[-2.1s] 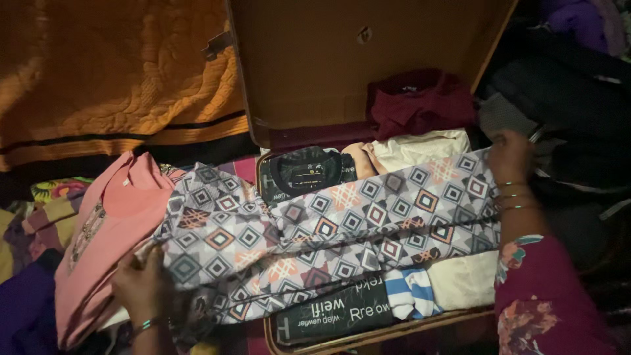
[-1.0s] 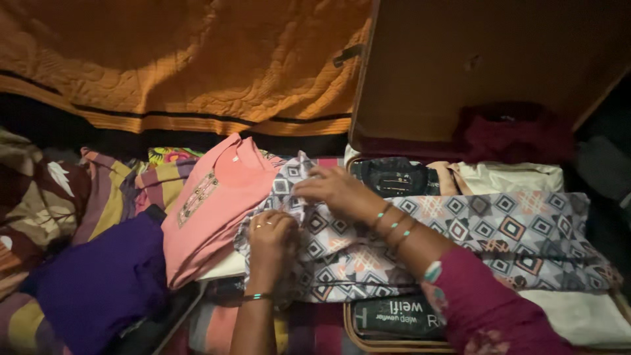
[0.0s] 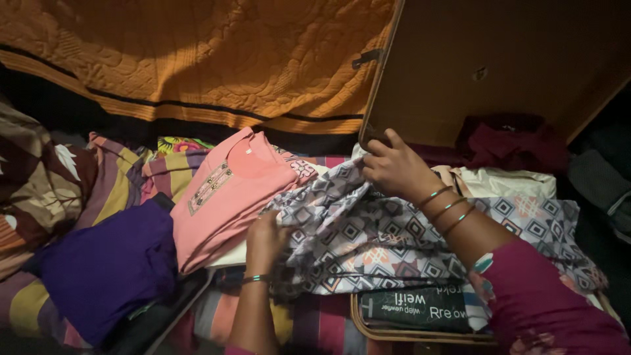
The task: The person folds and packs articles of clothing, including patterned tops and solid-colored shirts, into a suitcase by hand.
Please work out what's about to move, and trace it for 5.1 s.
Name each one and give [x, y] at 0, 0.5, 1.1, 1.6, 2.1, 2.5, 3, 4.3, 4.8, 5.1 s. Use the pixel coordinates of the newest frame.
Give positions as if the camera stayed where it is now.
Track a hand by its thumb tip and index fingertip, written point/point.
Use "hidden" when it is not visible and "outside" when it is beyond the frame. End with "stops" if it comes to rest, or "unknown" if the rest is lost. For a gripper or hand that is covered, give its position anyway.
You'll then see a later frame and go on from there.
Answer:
geometric-patterned shirt: [402, 239] [401, 231] [418, 250] [419, 253] [411, 249] [416, 250] [415, 249] [412, 247] [405, 247] [392, 243]
left hand: [294, 229]/[278, 211] [284, 225]/[274, 211] [291, 222]/[267, 198] [273, 211]/[256, 182] [261, 215]/[231, 183] [271, 234]/[266, 191] [260, 224]/[255, 200] [293, 231]/[311, 218] [301, 220]/[297, 216] [307, 215]/[301, 209]
right hand: [373, 172]/[376, 173] [443, 148]/[444, 148] [412, 315]/[424, 313] [396, 324]/[406, 319] [406, 324]/[406, 312] [408, 319]/[411, 306] [404, 315]/[404, 301] [514, 289]/[518, 279] [570, 207]/[580, 193] [557, 254]/[569, 245]

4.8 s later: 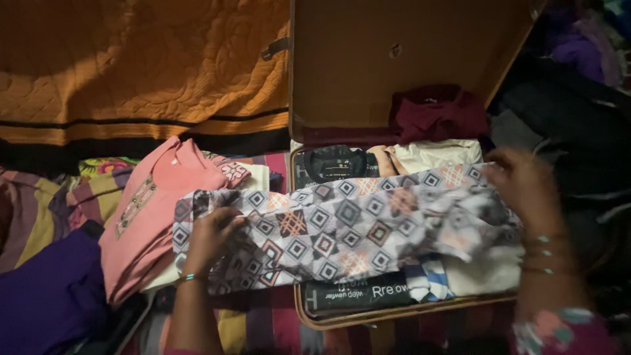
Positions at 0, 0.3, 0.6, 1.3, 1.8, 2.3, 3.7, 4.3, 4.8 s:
geometric-patterned shirt: [345, 232] [337, 230] [340, 228] [334, 226] [332, 226] [354, 198] [344, 228] [336, 228] [341, 226]
left hand: [242, 223]/[239, 220] [248, 217]/[242, 212] [248, 218]/[243, 212] [242, 212]/[240, 207] [241, 214]/[241, 208] [244, 210]/[242, 204] [212, 192]/[211, 197] [217, 188]/[208, 175] [265, 202]/[266, 198]
right hand: [483, 170]/[490, 155] [486, 214]/[495, 203] [465, 235]/[491, 213] [506, 203]/[519, 181] [473, 213]/[477, 193] [535, 98]/[536, 72] [484, 217]/[497, 199] [488, 205]/[500, 193] [484, 207]/[489, 205]

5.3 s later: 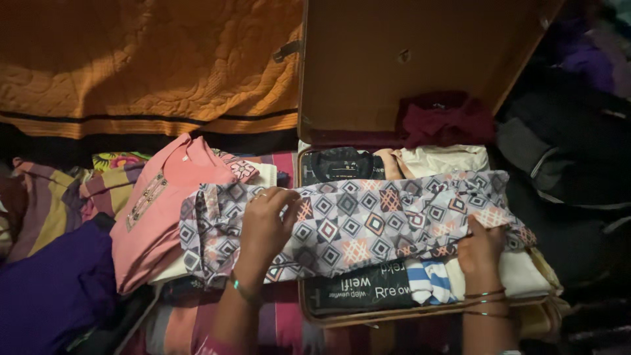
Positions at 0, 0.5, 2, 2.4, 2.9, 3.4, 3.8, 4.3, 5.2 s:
geometric-patterned shirt: [347, 227] [346, 232] [350, 230] [353, 230] [353, 231] [358, 231] stops
left hand: [298, 204]/[295, 201] [264, 205]/[269, 204] [321, 223]/[313, 192] [295, 223]/[295, 199] [271, 220]/[266, 198] [224, 204]/[222, 191] [216, 204]/[216, 197] [227, 201]/[226, 189] [266, 215]/[271, 196]
right hand: [471, 219]/[482, 207] [491, 214]/[486, 200] [431, 213]/[443, 180] [408, 225]/[414, 203] [373, 247]/[372, 227] [373, 245]/[374, 223] [374, 244]/[376, 222] [375, 240]/[376, 219] [381, 241]/[378, 223]

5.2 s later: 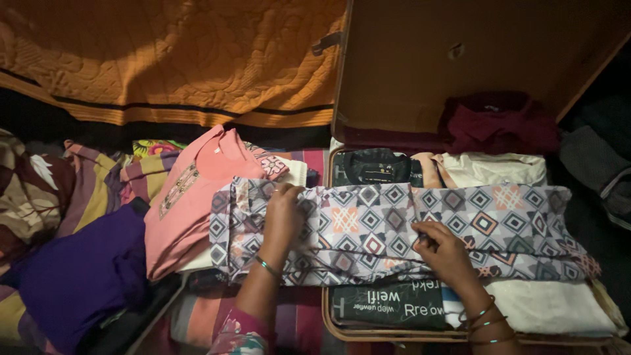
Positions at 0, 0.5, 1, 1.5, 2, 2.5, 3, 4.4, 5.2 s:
geometric-patterned shirt: [392, 233] [397, 233] [363, 224] [367, 224] [364, 226] [364, 225] [370, 225] [330, 232] [312, 217]
left hand: [296, 207]/[302, 189] [302, 206]/[292, 190] [296, 198]/[285, 182] [366, 221]/[370, 210] [364, 242]/[368, 225] [374, 251]/[372, 220] [375, 253]/[372, 219] [330, 215]/[346, 215] [241, 223]/[250, 191]
right hand: [416, 246]/[414, 227] [421, 248]/[419, 228] [470, 225]/[478, 210] [551, 246]/[568, 247] [587, 251]/outside [565, 249]/[606, 268] [559, 240]/[589, 231] [472, 227]/[490, 185] [333, 285]/[344, 277]

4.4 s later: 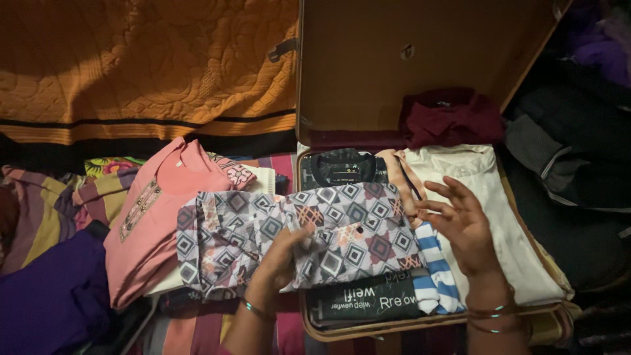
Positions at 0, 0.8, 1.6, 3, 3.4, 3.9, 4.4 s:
geometric-patterned shirt: [301, 239] [281, 226] [281, 240] [277, 240] [349, 234] [347, 233] [343, 230]
left hand: [299, 222]/[315, 220] [207, 242]/[213, 208] [191, 250]/[192, 224] [322, 267]/[322, 233] [333, 263]/[339, 233] [253, 223]/[255, 213] [275, 222]/[274, 210]
right hand: [431, 217]/[442, 177] [310, 291]/[320, 281] [301, 297]/[326, 286] [349, 237]/[354, 206] [426, 227]/[429, 201] [427, 249]/[430, 224] [414, 240]/[415, 221]

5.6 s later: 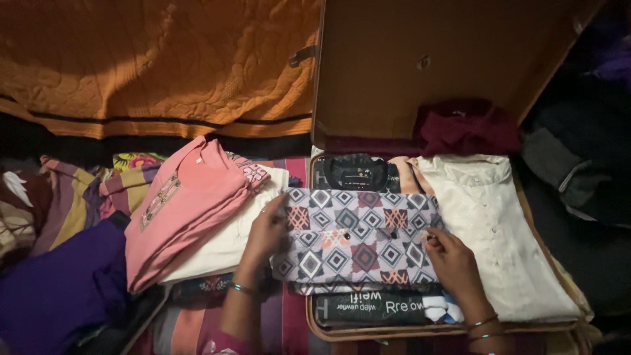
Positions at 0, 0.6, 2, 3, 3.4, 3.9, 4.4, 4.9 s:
left hand: [284, 218]/[285, 193] [287, 239]/[275, 215] [288, 245]/[287, 248] [365, 255]/[359, 220] [374, 273]/[358, 216] [400, 262]/[413, 248] [406, 256]/[409, 245] [410, 270]/[414, 248]
right hand: [427, 246]/[429, 230] [427, 251]/[426, 234] [443, 236]/[443, 228] [452, 284]/[451, 256] [467, 269]/[468, 260] [439, 338]/[423, 303] [417, 319]/[415, 283] [413, 311]/[416, 287]

